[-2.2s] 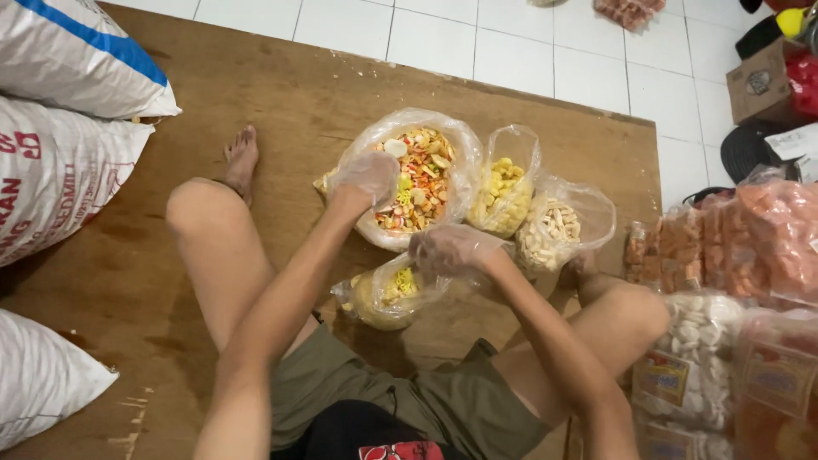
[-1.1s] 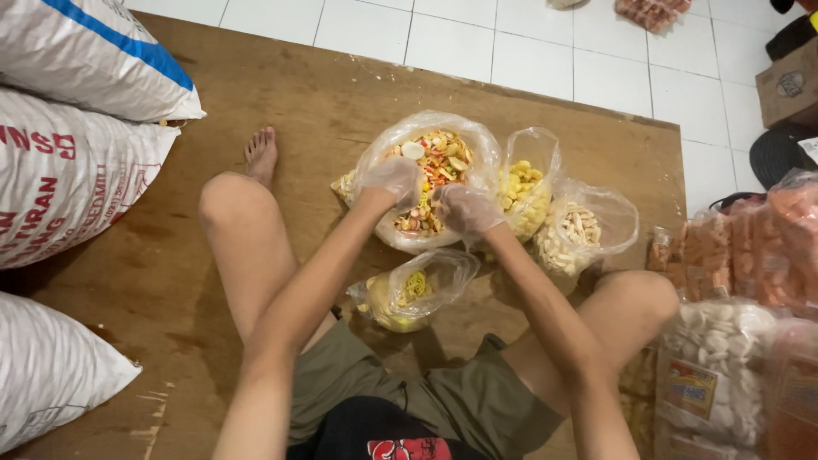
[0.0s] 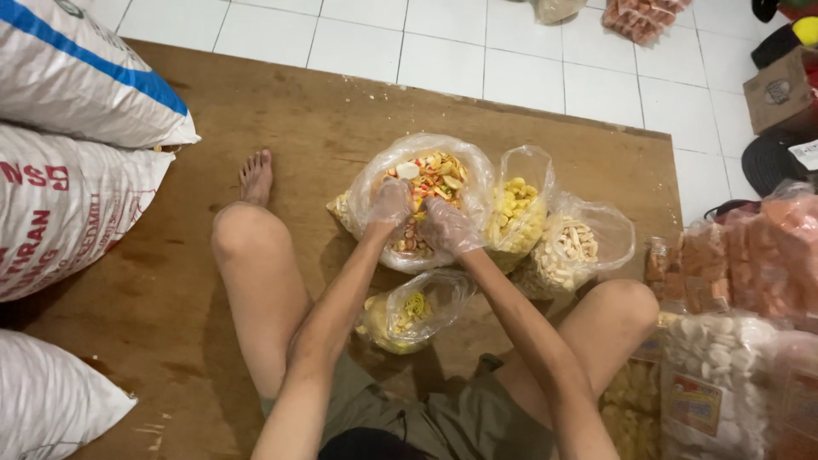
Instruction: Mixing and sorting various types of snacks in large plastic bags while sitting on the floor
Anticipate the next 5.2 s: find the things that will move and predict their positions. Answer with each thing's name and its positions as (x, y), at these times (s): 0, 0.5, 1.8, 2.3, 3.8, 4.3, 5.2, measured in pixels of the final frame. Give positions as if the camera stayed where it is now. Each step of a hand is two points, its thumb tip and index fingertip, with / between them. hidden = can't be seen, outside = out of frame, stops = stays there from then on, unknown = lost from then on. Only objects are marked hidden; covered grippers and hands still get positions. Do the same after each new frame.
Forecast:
left hand: (411, 190)/(415, 194) (417, 197)/(428, 191) (423, 196)/(428, 192) (415, 198)/(426, 191) (436, 268)/(425, 279) (429, 242)/(420, 236) (426, 223)/(424, 225)
right hand: (425, 221)/(427, 209) (434, 225)/(430, 209) (450, 226)/(454, 214) (424, 191)/(435, 175) (432, 238)/(435, 236) (447, 226)/(448, 224) (446, 240)/(445, 242)

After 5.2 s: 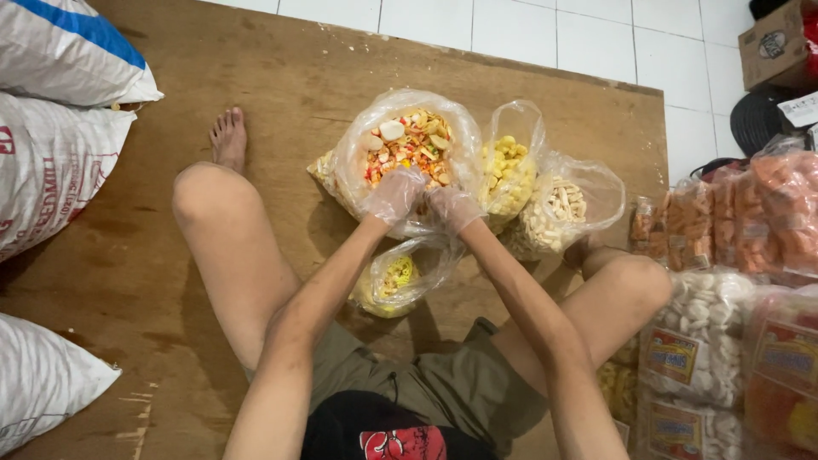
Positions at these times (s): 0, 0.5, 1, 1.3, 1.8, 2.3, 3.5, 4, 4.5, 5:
left hand: (417, 186)/(415, 188) (409, 193)/(407, 196) (400, 183)/(397, 185) (410, 173)/(408, 175) (407, 170)/(397, 175) (410, 188)/(402, 188) (417, 201)/(410, 203) (406, 192)/(406, 200) stops
right hand: (438, 204)/(437, 205) (441, 205)/(438, 196) (425, 243)/(434, 225) (415, 191)/(423, 178) (413, 207)/(412, 206) (435, 264)/(431, 242) (427, 197)/(436, 202) stops

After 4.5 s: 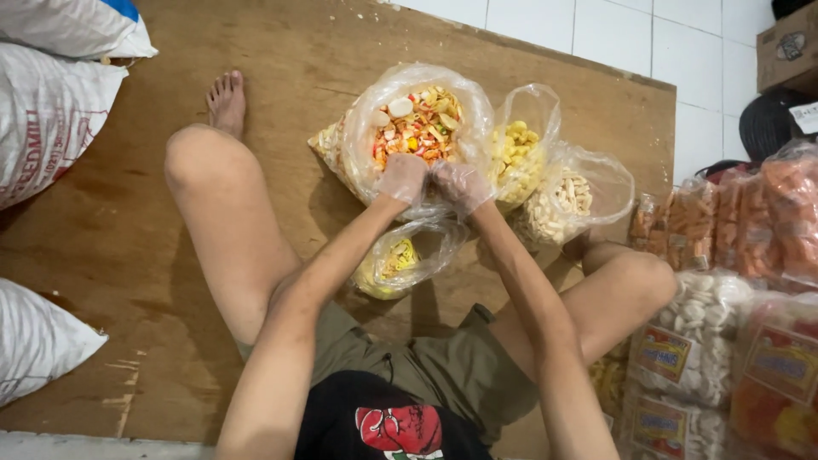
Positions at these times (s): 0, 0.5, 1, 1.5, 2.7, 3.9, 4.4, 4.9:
left hand: (414, 176)/(415, 186) (415, 177)/(417, 184) (425, 168)/(421, 167) (409, 235)/(402, 228) (414, 202)/(421, 213) (439, 187)/(436, 183) (425, 204)/(422, 195) (422, 194)/(415, 176)
right hand: (438, 175)/(442, 183) (433, 176)/(438, 184) (437, 189)/(442, 181) (435, 245)/(434, 238) (442, 174)/(444, 169) (440, 137)/(443, 106) (444, 135)/(446, 121) (441, 142)/(441, 136)

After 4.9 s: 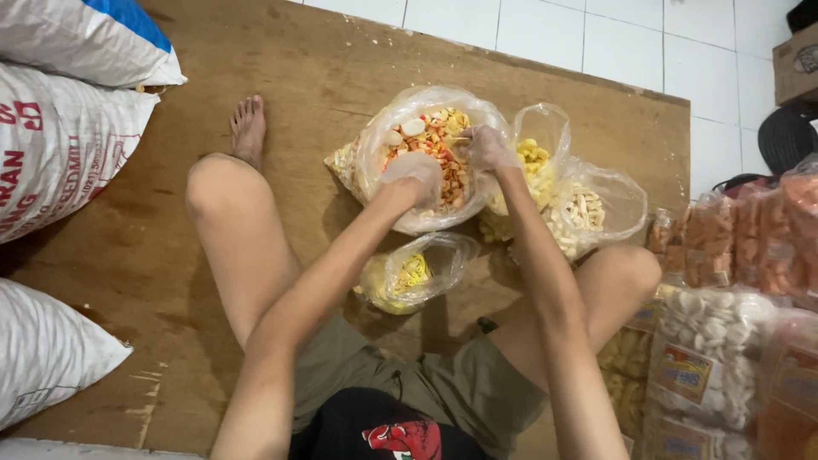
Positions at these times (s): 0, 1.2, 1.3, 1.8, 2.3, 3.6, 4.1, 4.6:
left hand: (434, 204)/(427, 186) (418, 168)/(413, 160) (418, 168)/(414, 157) (431, 161)/(432, 158) (514, 200)/(519, 173) (427, 172)/(417, 166) (431, 181)/(424, 178) (440, 247)/(432, 244)
right hand: (452, 153)/(452, 147) (445, 161)/(440, 153) (445, 161)/(444, 152) (453, 170)/(450, 158) (527, 167)/(528, 164) (426, 178)/(428, 174) (442, 180)/(441, 175) (446, 269)/(450, 258)

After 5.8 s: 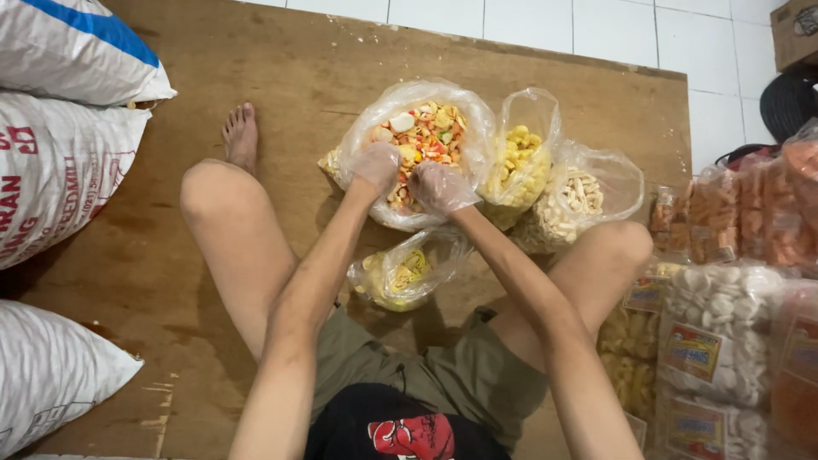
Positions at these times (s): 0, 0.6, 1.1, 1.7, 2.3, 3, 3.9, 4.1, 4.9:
left hand: (388, 166)/(391, 164) (410, 165)/(411, 162) (417, 157)/(412, 163) (434, 254)/(431, 243) (401, 184)/(397, 177) (405, 177)/(395, 181) (425, 246)/(422, 260) (431, 246)/(430, 255) (425, 186)/(425, 187)
right hand: (410, 183)/(415, 189) (416, 174)/(419, 173) (437, 183)/(438, 183) (443, 244)/(444, 233) (440, 191)/(445, 188) (412, 176)/(401, 166) (473, 208)/(471, 204) (456, 248)/(463, 244) (435, 194)/(436, 185)

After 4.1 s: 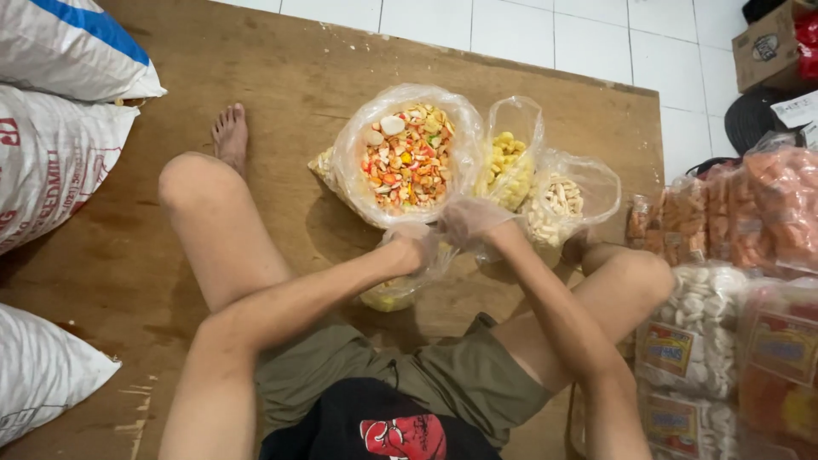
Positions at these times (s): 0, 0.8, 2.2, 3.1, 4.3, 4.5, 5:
mixed colorful crackers in a large clear bag: (406, 156) (406, 156) (411, 160) (414, 156) (415, 136) stops
left hand: (427, 242)/(425, 251) (419, 186)/(419, 187) (415, 155)/(408, 149) (406, 124)/(407, 124) (413, 187)/(410, 189) (414, 181)/(412, 191) (411, 187)/(409, 194)
right hand: (450, 245)/(457, 241) (430, 192)/(431, 185) (482, 166)/(482, 153) (406, 138)/(404, 128) (439, 184)/(443, 182) (433, 181)/(438, 177) (439, 180)/(438, 168)

